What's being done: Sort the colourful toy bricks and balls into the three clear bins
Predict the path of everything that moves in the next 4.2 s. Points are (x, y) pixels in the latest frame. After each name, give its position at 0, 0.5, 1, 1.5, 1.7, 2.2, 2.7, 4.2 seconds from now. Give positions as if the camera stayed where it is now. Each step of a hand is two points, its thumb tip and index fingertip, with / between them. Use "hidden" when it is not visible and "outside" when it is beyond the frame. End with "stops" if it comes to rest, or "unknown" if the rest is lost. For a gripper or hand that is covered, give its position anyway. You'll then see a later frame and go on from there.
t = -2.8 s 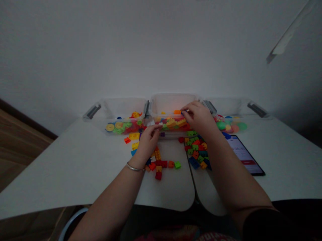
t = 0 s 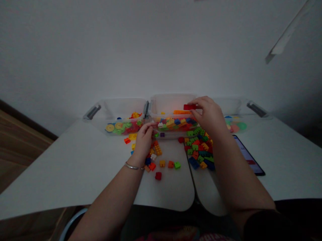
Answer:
long red brick: (190, 107) (186, 114) (183, 120) stops
small orange brick: (171, 164) (171, 164) (171, 164) (171, 164) (169, 164) (169, 152) (168, 143) (196, 109)
right hand: (192, 110)/(187, 106) (184, 115)/(179, 113) (185, 109)/(179, 103) (171, 162)/(168, 156) (169, 169)/(168, 161) (170, 154)/(169, 149) (170, 144)/(166, 144) (200, 105)/(193, 108)

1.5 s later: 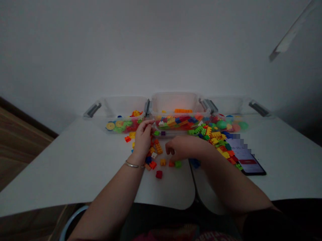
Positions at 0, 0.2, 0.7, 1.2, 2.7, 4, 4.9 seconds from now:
small orange brick: (172, 163) (170, 163) (170, 151) (169, 141) (198, 107) hidden hidden
small yellow brick: (163, 162) (163, 162) (163, 162) (163, 162) (163, 162) (163, 162) (196, 105)
right hand: (172, 161)/(169, 155) (170, 168)/(169, 159) (171, 153)/(170, 147) (171, 142)/(167, 142) (202, 104)/(195, 106) (166, 163)/(158, 165) (196, 106)/(194, 102)

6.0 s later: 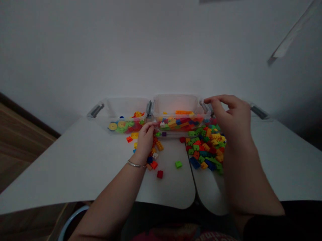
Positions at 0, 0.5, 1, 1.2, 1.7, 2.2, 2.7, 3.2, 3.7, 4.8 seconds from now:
small lime green brick: (179, 164) (179, 164) (179, 158) (180, 156) (184, 145) (207, 112) (196, 116) (199, 116) stops
right hand: (211, 100)/(204, 101) (178, 159)/(175, 158) (179, 160)/(175, 159) (179, 158)/(175, 157) (185, 147)/(182, 144) (209, 115)/(208, 113) (194, 118)/(193, 113) (204, 120)/(201, 113) (206, 150)/(205, 152) (211, 149)/(210, 151)

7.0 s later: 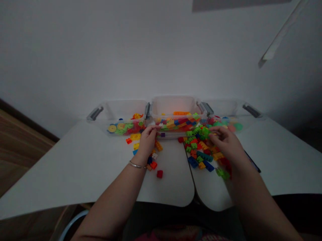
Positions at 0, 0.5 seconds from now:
long lime green brick: (204, 133) (186, 108)
right hand: (207, 134)/(206, 131) (185, 108)/(183, 109)

